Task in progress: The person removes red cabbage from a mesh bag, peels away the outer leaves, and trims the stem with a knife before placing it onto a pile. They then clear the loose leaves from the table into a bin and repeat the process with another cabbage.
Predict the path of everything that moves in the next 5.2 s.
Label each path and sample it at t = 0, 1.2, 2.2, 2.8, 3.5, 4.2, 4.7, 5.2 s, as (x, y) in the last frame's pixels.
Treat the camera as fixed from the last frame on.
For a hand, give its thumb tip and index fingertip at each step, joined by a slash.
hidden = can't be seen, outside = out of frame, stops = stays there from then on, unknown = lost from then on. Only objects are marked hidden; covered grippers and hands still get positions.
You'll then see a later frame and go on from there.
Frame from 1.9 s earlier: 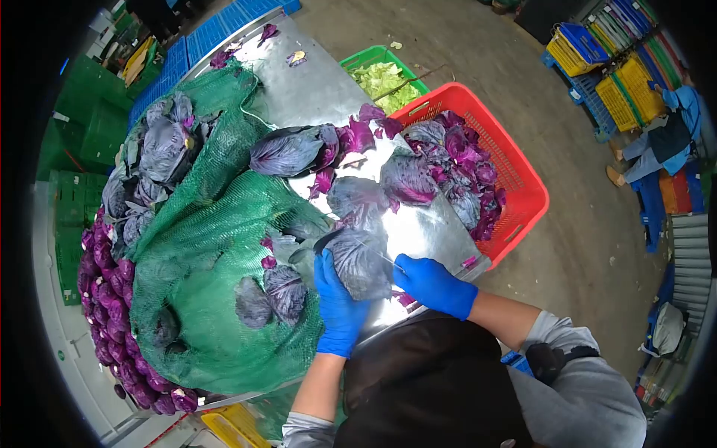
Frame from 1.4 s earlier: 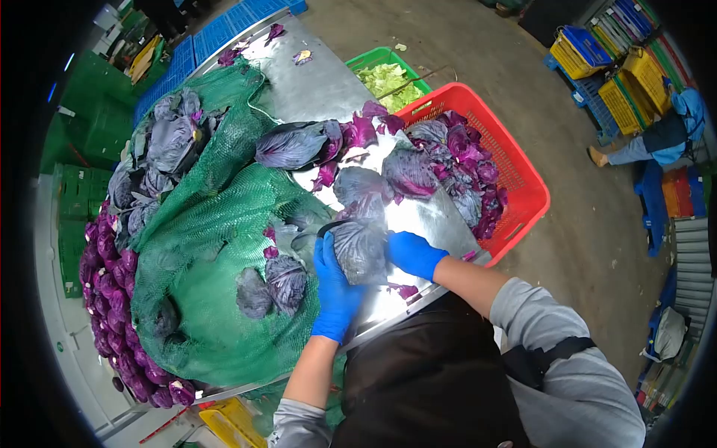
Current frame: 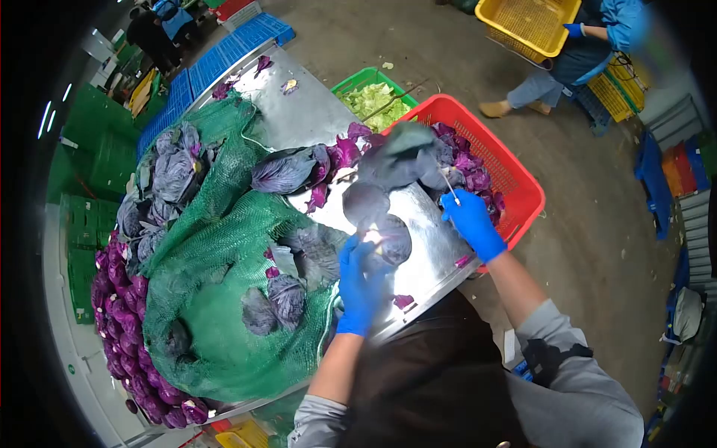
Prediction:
red cabbage: (384, 241) (395, 256) (388, 254) (380, 258) (387, 266) (383, 255) (389, 255) (396, 244)
curved knife: (448, 185) (419, 194) (447, 206) (376, 236) (391, 233) (404, 231) (385, 233) (410, 206)
bunch of gray-green outer cabbage leaves: (406, 157) (449, 160) stops
left hand: (382, 266)/(369, 243) (407, 280)/(381, 250) (401, 268)/(362, 231) (412, 253)/(371, 220) (402, 293)/(358, 249) (390, 285)/(365, 231) (408, 248)/(377, 215) (417, 260)/(367, 226)
right hand: (438, 204)/(438, 203) (417, 221)/(426, 196) (443, 217)/(447, 200) (392, 246)/(394, 217) (405, 233)/(405, 214) (404, 236)/(399, 224) (402, 248)/(412, 209) (411, 212)/(411, 213)

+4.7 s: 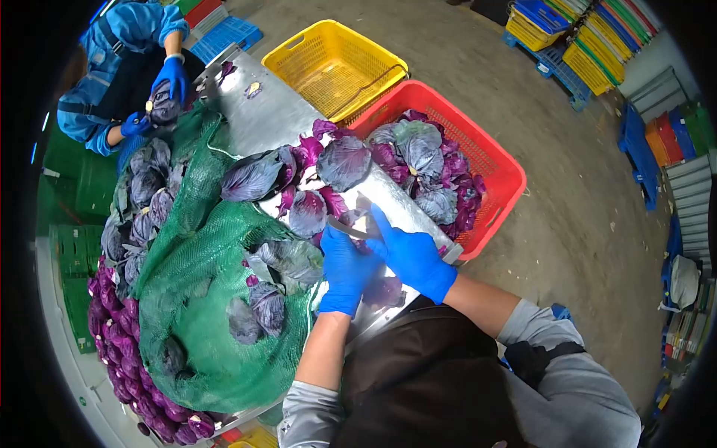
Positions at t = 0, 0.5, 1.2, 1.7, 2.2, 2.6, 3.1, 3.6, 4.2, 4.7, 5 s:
red cabbage: (361, 253) (367, 241) (352, 248) (347, 246) (349, 249) (356, 249) (351, 240) (344, 258) (320, 246) (321, 249) (316, 265)
curved knife: (353, 232) (378, 200) (349, 228) (381, 229) (398, 227) (343, 228) (340, 247) (395, 209) (348, 241) (334, 223) (373, 211)
purple cabbage leaf: hidden hidden hidden hidden hidden hidden hidden (384, 237) (399, 200) stops
left hand: (380, 244)/(344, 214) (391, 256)/(336, 226) (378, 265)/(321, 240) (373, 260)/(316, 240) (365, 256)/(319, 239) (379, 263)/(337, 231) (386, 252)/(339, 233) (338, 272)/(327, 248) (288, 274)/(299, 239) (290, 272)/(303, 238) (283, 284)/(303, 245)
right hand: (372, 246)/(378, 205) (379, 208)/(381, 208) (367, 246)/(365, 205) (380, 245)/(376, 220) (397, 237)/(391, 214) (363, 242)/(364, 226) (364, 245)/(372, 235) (381, 210)/(385, 221) (362, 260)/(365, 245) (352, 251)/(360, 233) (374, 224)/(377, 218)

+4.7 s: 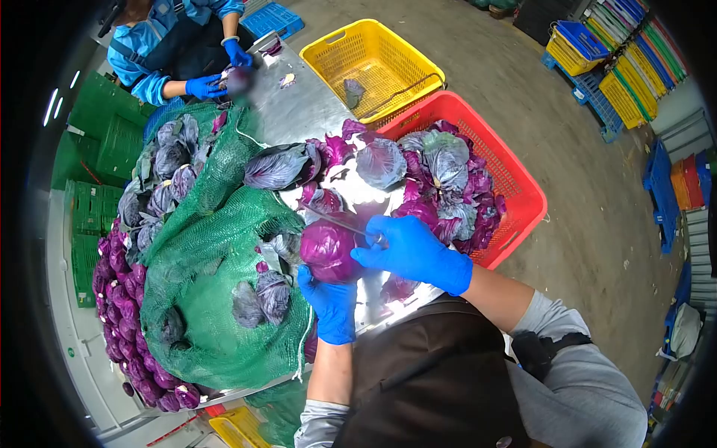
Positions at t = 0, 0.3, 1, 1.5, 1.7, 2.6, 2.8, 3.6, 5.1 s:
red cabbage: (333, 250) (325, 264) (283, 298) (168, 352) (147, 364) (138, 365) (128, 363) (128, 363) hidden
curved knife: (350, 227) (389, 221) (359, 234) (369, 230) (375, 256) (373, 243) (372, 240) (360, 219) (326, 208)
red cabbage: (169, 325) (169, 325) (169, 325) (169, 325) (169, 325) (169, 325) (169, 325) (172, 325) (285, 244)
green mesh bag: (211, 288) (211, 288) (211, 288) (211, 288) (211, 288) (211, 288) (211, 288) (235, 302) (212, 291)
left hand: (300, 267)/(317, 236) (291, 277)/(317, 242) (303, 294)/(302, 273) (167, 364)/(165, 330) (149, 382)/(147, 359) (137, 374)/(142, 367) (137, 352)/(139, 345) (156, 316)/(153, 320) (289, 289)/(260, 272)
right hand: (362, 257)/(373, 240) (388, 234)/(392, 228) (375, 252)/(373, 258) (369, 218)/(368, 225) (371, 236)/(370, 244) (372, 232)/(374, 243) (374, 235)/(375, 245) (357, 243)/(357, 252) (314, 233)/(316, 197)

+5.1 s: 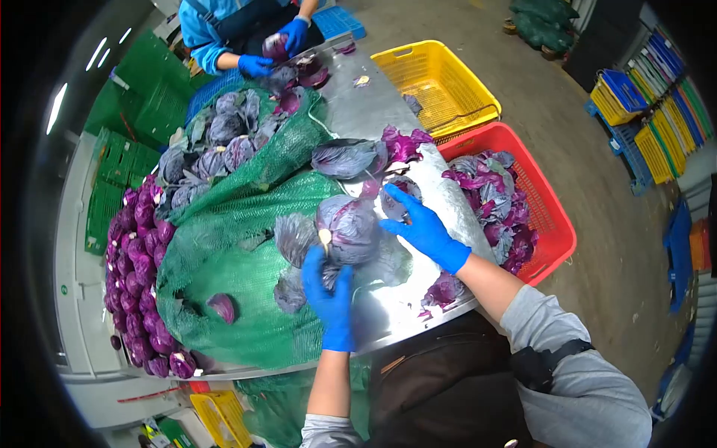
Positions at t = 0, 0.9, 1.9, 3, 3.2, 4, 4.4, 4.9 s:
curved knife: (401, 202) (427, 223) (443, 253) (465, 239) (513, 214) (440, 221) (437, 227) (432, 235)
red cabbage: (347, 230) (380, 245) (423, 232) (434, 252) (422, 271) (434, 254) (434, 261) (429, 243)
gray-purple cabbage leaf: hidden hidden hidden (451, 231) (491, 197) hidden hidden hidden
left hand: (349, 271)/(321, 250) (356, 278)/(331, 231) (437, 247)/(413, 202) (433, 254)/(406, 230) (423, 281)/(398, 245) (455, 270)/(418, 223) (434, 288)/(407, 230) (454, 252)/(421, 221)
right hand: (386, 222)/(392, 190) (417, 242)/(411, 241) (442, 261)/(444, 256) (473, 251)/(467, 223) (502, 229)/(502, 213) (450, 227)/(448, 222) (462, 245)/(474, 216) (448, 249)/(452, 223)

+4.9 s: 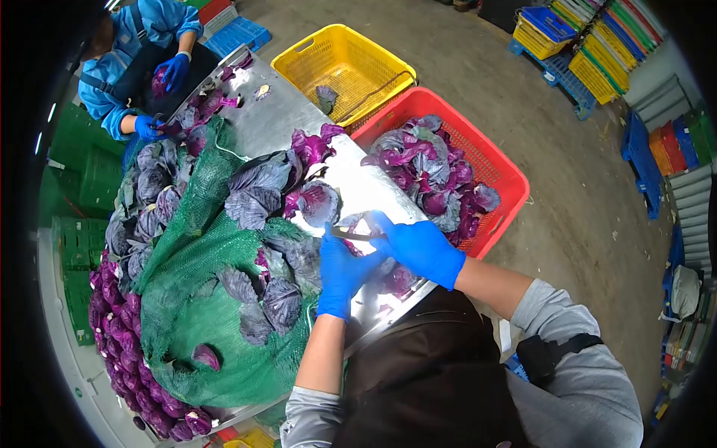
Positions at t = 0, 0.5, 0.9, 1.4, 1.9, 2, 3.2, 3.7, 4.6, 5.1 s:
curved knife: (356, 236) (386, 203) (406, 180) (363, 195) (369, 212) (398, 202) (394, 219) (381, 219) (357, 213) (358, 201)
red cabbage: (362, 241) (373, 232) (369, 256) (374, 248) (379, 246) (380, 247) (388, 247) (388, 235) (389, 244) (393, 250)
left hand: (386, 246)/(346, 222) (397, 253)/(349, 226) (386, 285)/(331, 237) (395, 265)/(333, 232) (406, 265)/(342, 229) (403, 268)/(340, 234) (391, 279)/(350, 226) (417, 249)/(355, 211) (408, 256)/(362, 215) (404, 270)/(363, 230)
right hand: (377, 247)/(376, 216) (378, 209)/(382, 207) (398, 205)/(408, 178) (378, 214)/(386, 200) (377, 234)/(381, 215) (401, 214)/(408, 215) (394, 234)/(389, 207) (400, 233)/(404, 200) (382, 225)/(373, 183) (371, 220)/(370, 206)

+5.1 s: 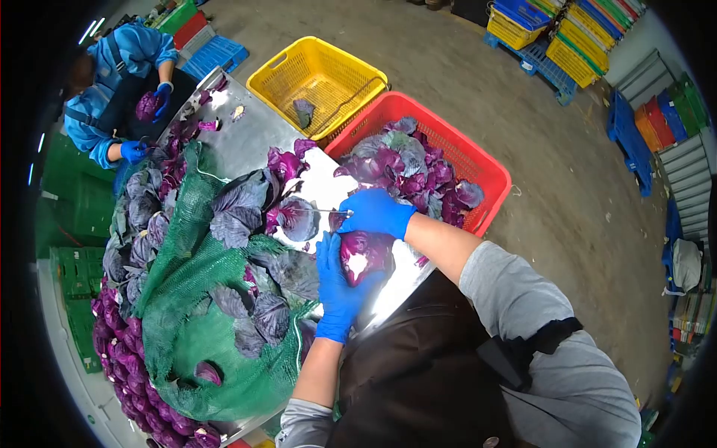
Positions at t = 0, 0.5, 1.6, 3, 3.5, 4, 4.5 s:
curved knife: (330, 212) (318, 245) (338, 260) (383, 245) (347, 223) (350, 247) hidden
red cabbage: (365, 256) (358, 265) (333, 286) (325, 269) (345, 247) (346, 260) (344, 230)
left hand: (379, 276)/(335, 240) (381, 271)/(341, 248) (346, 294)/(327, 266) (297, 258)/(310, 251) (357, 277)/(316, 223) (362, 248)/(308, 224) (374, 246)/(312, 222)
right hand: (344, 230)/(343, 215) (348, 253)/(345, 241) (352, 286)/(349, 268) (384, 263)/(384, 249) (352, 244)/(343, 210) (363, 258)/(366, 221) (351, 208)/(351, 207)

